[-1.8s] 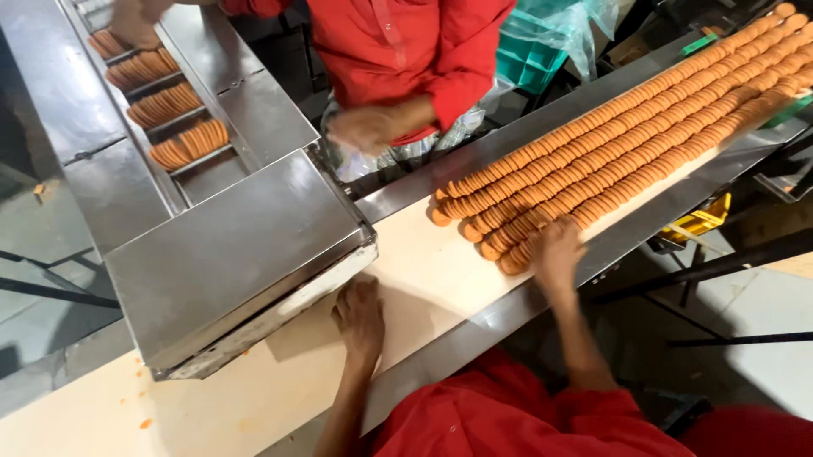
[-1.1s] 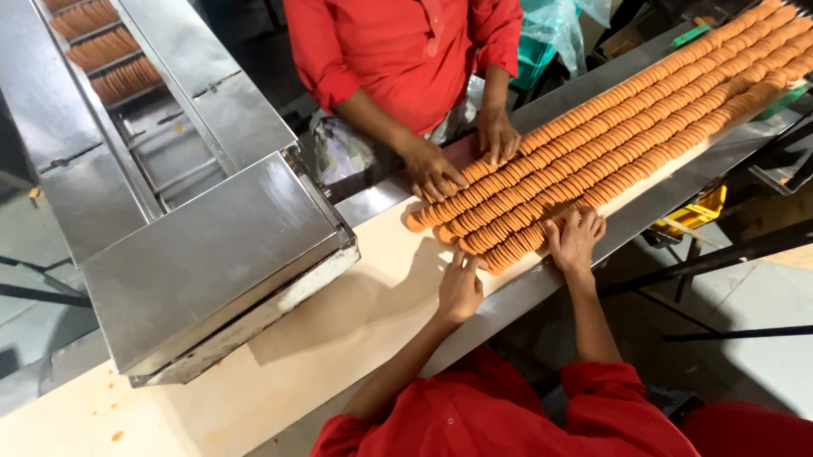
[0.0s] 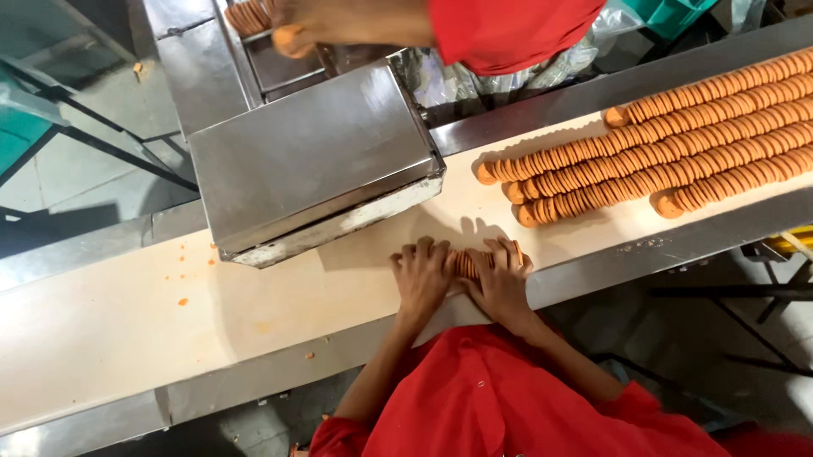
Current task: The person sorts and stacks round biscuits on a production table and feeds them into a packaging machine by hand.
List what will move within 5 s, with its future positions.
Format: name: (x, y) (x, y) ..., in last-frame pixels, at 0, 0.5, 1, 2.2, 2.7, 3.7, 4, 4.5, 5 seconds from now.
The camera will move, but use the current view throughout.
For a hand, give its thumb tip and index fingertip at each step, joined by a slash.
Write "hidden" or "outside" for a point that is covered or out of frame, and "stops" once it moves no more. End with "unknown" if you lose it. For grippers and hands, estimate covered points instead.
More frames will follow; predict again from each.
stack of round biscuits: (467, 263) (457, 271) (417, 279) (250, 53) (275, 12) (275, 12) hidden hidden hidden
stack of round biscuits: hidden hidden hidden hidden (519, 219) (473, 238) (424, 258) (199, 195) (181, 191)
stack of round biscuits: hidden hidden hidden hidden (583, 206) (542, 245) (552, 249) (339, 150) (270, 98)
left hand: (453, 255)/(444, 245) (456, 292)/(440, 263) (419, 290)/(409, 266) (296, 85)/(277, 56) (384, 169)/(373, 138) (499, 261)/(500, 235) (453, 271)/(449, 251) (269, 179)/(254, 161) (257, 172)/(235, 153)
right hand: (461, 280)/(472, 252) (463, 286)/(462, 259) (440, 292)/(427, 266) (327, 100)/(316, 76) (436, 258)/(422, 235) (512, 259)/(519, 230) (532, 264)/(531, 242) (352, 182)/(323, 158) (268, 116)/(257, 85)

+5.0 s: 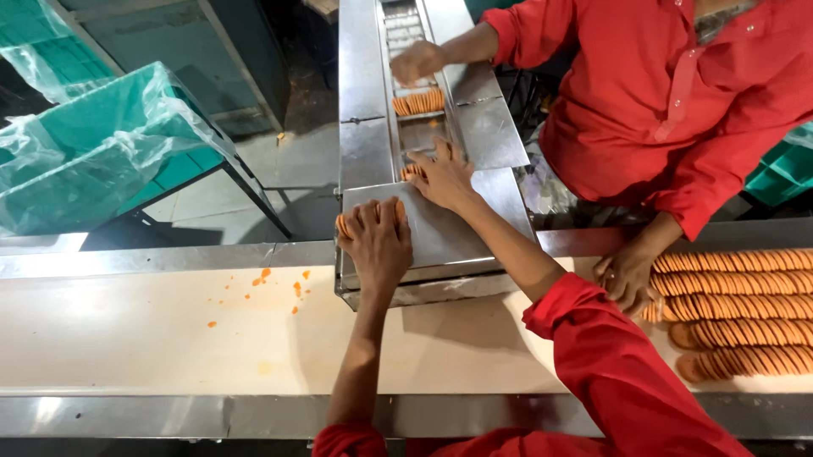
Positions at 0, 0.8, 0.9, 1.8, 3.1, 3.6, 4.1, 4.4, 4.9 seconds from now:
stack of round biscuits: (371, 221) (490, 103) (490, 103) (490, 103) hidden hidden hidden hidden hidden
stack of round biscuits: (426, 169) (475, 71) (475, 71) (475, 71) hidden hidden hidden hidden hidden
stack of round biscuits: hidden hidden hidden (708, 351) (622, 363) (602, 345) (589, 346) (505, 320) (373, 197)
stack of round biscuits: hidden hidden hidden (778, 345) (677, 363) (668, 370) (708, 377) (644, 323) (416, 144)
left hand: (404, 221)/(393, 203) (495, 216)/(490, 186) (514, 270)/(515, 234) (542, 355)/(547, 326) (612, 396)/(615, 346) (594, 367)/(601, 334) (595, 377)/(605, 350) (518, 338)/(525, 312) (412, 203)/(393, 178)
right hand: (412, 181)/(411, 157) (485, 273)/(489, 247) (514, 313)/(503, 300) (535, 352)/(537, 339) (629, 383)/(648, 346) (618, 378)/(640, 355) (665, 380)/(685, 366) (599, 342)/(596, 323) (399, 153)/(398, 135)

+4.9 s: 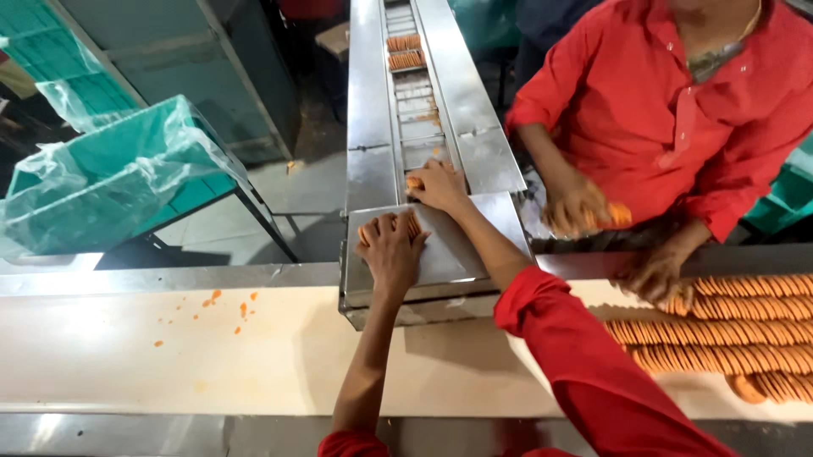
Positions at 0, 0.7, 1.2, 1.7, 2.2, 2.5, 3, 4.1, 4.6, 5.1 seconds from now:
stack of round biscuits: (389, 228) (484, 152) (484, 152) (484, 152) hidden hidden hidden hidden hidden hidden
stack of round biscuits: (428, 180) (470, 124) (470, 124) (470, 124) hidden hidden hidden hidden hidden hidden
stack of round biscuits: hidden (643, 358) (673, 365) (633, 374) (620, 379) (619, 387) (624, 390) (415, 189) hidden hidden
small bunch of round biscuits: hidden hidden hidden hidden hidden hidden (588, 369) (454, 385) (443, 368) (399, 392)
left hand: (424, 235)/(406, 211) (482, 235)/(479, 211) (611, 398)/(599, 354) (617, 398)/(614, 356) (570, 394)/(589, 362) (595, 415)/(598, 378) (600, 402)/(604, 380) (476, 387)/(470, 368) (460, 401)/(457, 372) (426, 393)/(409, 373)
right hand: (411, 189)/(410, 172) (512, 342)/(508, 318) (727, 386)/(729, 353) (609, 401)/(621, 363) (613, 405)/(610, 370) (613, 414)/(612, 378) (621, 417)/(613, 386) (414, 208)/(423, 179) (523, 374)/(510, 357) (447, 396)/(433, 382)

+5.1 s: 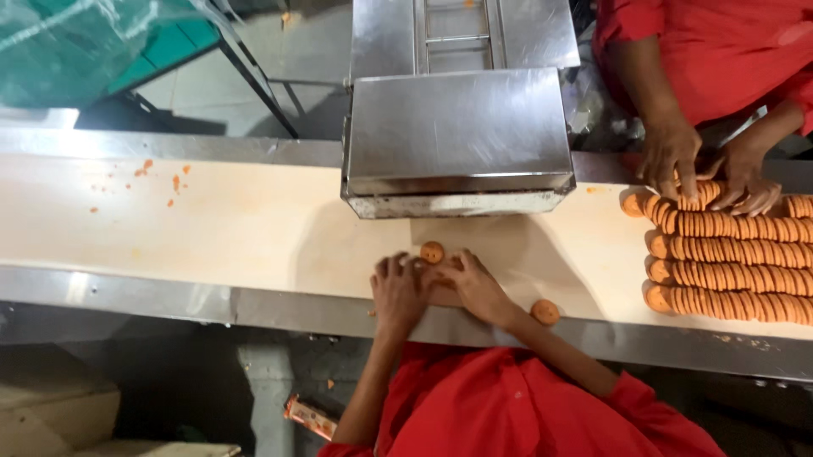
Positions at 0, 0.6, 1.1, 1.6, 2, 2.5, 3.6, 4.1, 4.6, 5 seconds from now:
small bunch of round biscuits: (404, 274) (417, 267) (522, 297) (524, 293) (528, 275) (492, 269) (451, 13) (451, 13) hidden hidden
stack of round biscuits: hidden hidden hidden hidden hidden (660, 313) (660, 313) (660, 313) (626, 304) (591, 294)
stack of round biscuits: hidden hidden hidden hidden hidden (747, 309) (747, 309) (747, 309) (754, 312) (704, 316)
left hand: (431, 279)/(415, 258) (423, 279)/(428, 265) (528, 321)/(529, 303) (513, 317)/(515, 283) (513, 294)/(521, 253) (482, 286)/(474, 257) (469, 299)/(470, 280) (563, 333)/(574, 313) (619, 315)/(629, 283) (610, 326)/(618, 284)
right hand: (450, 283)/(438, 269) (465, 275)/(452, 250) (577, 330)/(569, 302) (533, 316)/(528, 289) (524, 299)/(525, 268) (482, 291)/(480, 262) (478, 148)/(481, 113) (583, 288)/(599, 258) (759, 337)/(768, 307) (663, 335)/(676, 300)

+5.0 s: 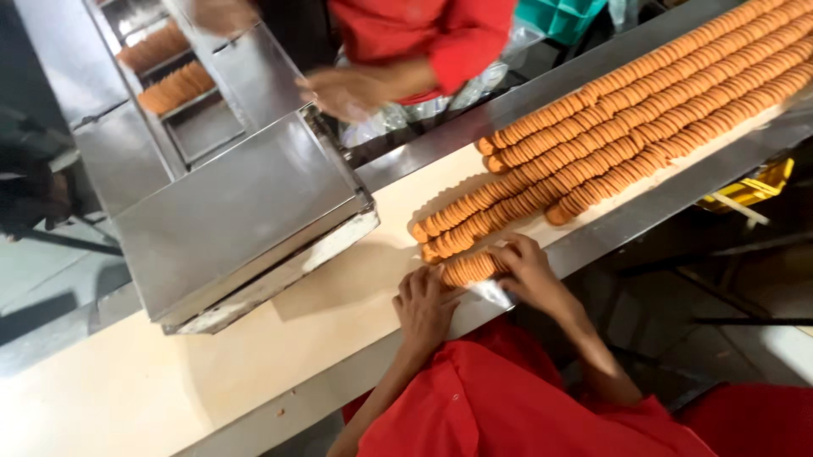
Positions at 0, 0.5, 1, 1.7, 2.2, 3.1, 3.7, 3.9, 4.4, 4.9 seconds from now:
stack of round biscuits: (445, 275) (397, 304) (140, 248) (191, 141) hidden hidden hidden hidden hidden hidden
stack of round biscuits: (493, 263) (504, 257) (158, 138) (141, 110) hidden hidden hidden hidden hidden hidden
stack of round biscuits: hidden hidden hidden (420, 269) (405, 268) (335, 303) (60, 306) (80, 257) (125, 142) (78, 128)
stack of round biscuits: hidden hidden hidden (464, 246) (459, 236) (435, 266) (188, 185) (157, 188) (50, 92) (50, 92)
single round biscuit: hidden hidden hidden (374, 333) (374, 333) (374, 333) (374, 333) (374, 333) (374, 333) (323, 374)
single round biscuit: hidden hidden hidden hidden hidden (412, 284) (337, 356) (337, 356) (337, 356) (395, 319)
left hand: (458, 302)/(439, 266) (425, 318)/(409, 292) (172, 243)/(119, 226) (247, 175)/(212, 148) (401, 288)/(383, 268) (386, 312)/(377, 289) (206, 255)/(164, 235) (204, 224)/(167, 203) (239, 153)/(206, 127) (372, 359)/(370, 340)
right hand: (496, 283)/(488, 249) (482, 274)/(480, 258) (169, 172)/(141, 150) (319, 285)/(299, 266) (498, 239)/(487, 214) (447, 278)/(434, 261) (198, 196)/(190, 175) (210, 161)/(211, 131) (261, 194)/(255, 162) (418, 322)/(396, 302)

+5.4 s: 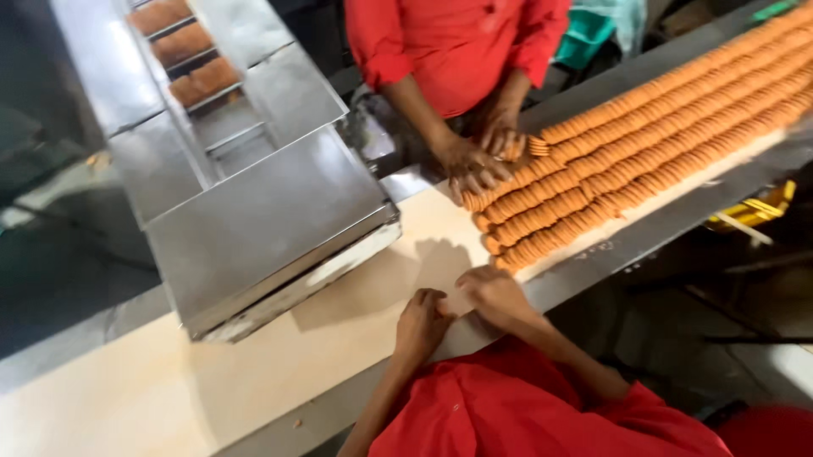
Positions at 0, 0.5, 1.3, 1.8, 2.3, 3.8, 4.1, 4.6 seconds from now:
stack of round biscuits: (523, 253) (526, 263) (448, 293) (259, 266) (184, 250) (215, 227) (211, 228) (209, 234)
stack of round biscuits: (568, 228) (574, 243) (524, 294) (345, 199) (218, 163) (223, 177) stops
left hand: (451, 315)/(443, 294) (515, 286)/(502, 263) (483, 314)/(475, 286) (295, 245)/(289, 240) (233, 240)/(199, 223) (175, 246)/(196, 214) (169, 250)/(185, 218) (171, 255)/(165, 226)
right hand: (470, 295)/(461, 286) (589, 252)/(586, 227) (512, 318)/(510, 294) (339, 226)/(322, 209) (242, 181)/(231, 153) (432, 329)/(407, 308) (424, 326)/(408, 303) (416, 329)/(409, 311)

